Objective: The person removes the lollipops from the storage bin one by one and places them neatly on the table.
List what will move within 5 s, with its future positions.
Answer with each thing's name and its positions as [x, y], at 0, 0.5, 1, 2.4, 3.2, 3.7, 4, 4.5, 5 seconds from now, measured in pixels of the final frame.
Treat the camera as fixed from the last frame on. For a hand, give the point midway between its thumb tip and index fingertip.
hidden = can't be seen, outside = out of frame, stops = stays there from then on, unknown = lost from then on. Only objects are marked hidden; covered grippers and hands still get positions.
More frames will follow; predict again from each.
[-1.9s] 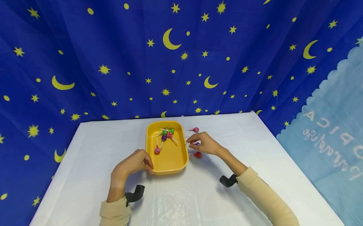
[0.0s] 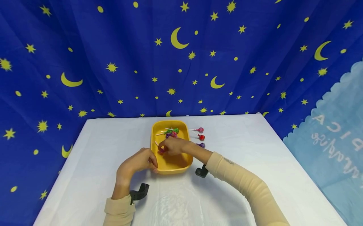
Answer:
pink lollipop: [161, 151] [165, 153] [169, 156] [178, 150] [189, 148] [199, 152] [203, 155] [204, 159] [203, 164]
left hand: [156, 171] [156, 171] [157, 171] [156, 171] [157, 171] [155, 170] [153, 169] [148, 171] [149, 171]
right hand: [161, 153] [164, 154] [166, 157] [176, 151] [186, 150] [195, 154] [200, 157] [200, 161] [199, 166]

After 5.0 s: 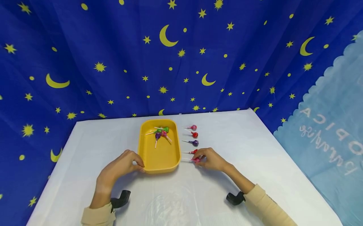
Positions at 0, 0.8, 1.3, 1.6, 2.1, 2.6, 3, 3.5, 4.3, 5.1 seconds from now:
purple lollipop: [158, 137] [158, 137] [158, 137] [158, 137] [158, 137] [158, 137] [158, 137] [158, 137] [155, 138] [154, 143]
right hand: [193, 163] [194, 164] [194, 163] [194, 160] [187, 147] [173, 140] [163, 137] [156, 134] [155, 134] [155, 143]

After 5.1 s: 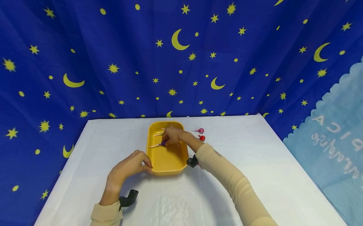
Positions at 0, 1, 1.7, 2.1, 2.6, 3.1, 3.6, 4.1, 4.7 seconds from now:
purple lollipop: [163, 144] [165, 142] [175, 132] [187, 126] [200, 127] [210, 131] [216, 131] stops
right hand: [162, 144] [165, 143] [175, 132] [187, 128] [201, 128] [211, 131] [217, 132] stops

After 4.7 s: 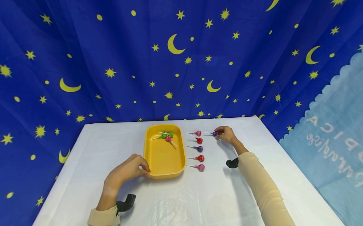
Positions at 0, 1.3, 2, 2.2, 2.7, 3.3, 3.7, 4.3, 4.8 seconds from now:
right hand: [214, 134] [207, 128] [185, 126] [179, 127] [170, 131] [167, 136] [167, 141] [166, 143] [166, 145]

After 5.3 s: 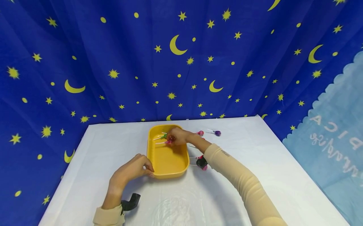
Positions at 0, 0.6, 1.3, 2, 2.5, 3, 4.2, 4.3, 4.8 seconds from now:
pink lollipop: [167, 143] [171, 135] [181, 132] [195, 135] [206, 137] [214, 139] [218, 140] stops
right hand: [167, 144] [170, 137] [180, 134] [194, 135] [206, 138] [214, 141] stops

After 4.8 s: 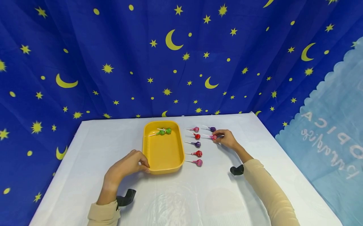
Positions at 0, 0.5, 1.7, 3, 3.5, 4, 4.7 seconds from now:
right hand: [212, 138] [211, 138] [176, 126] [166, 133] [165, 137] [163, 135] [165, 131]

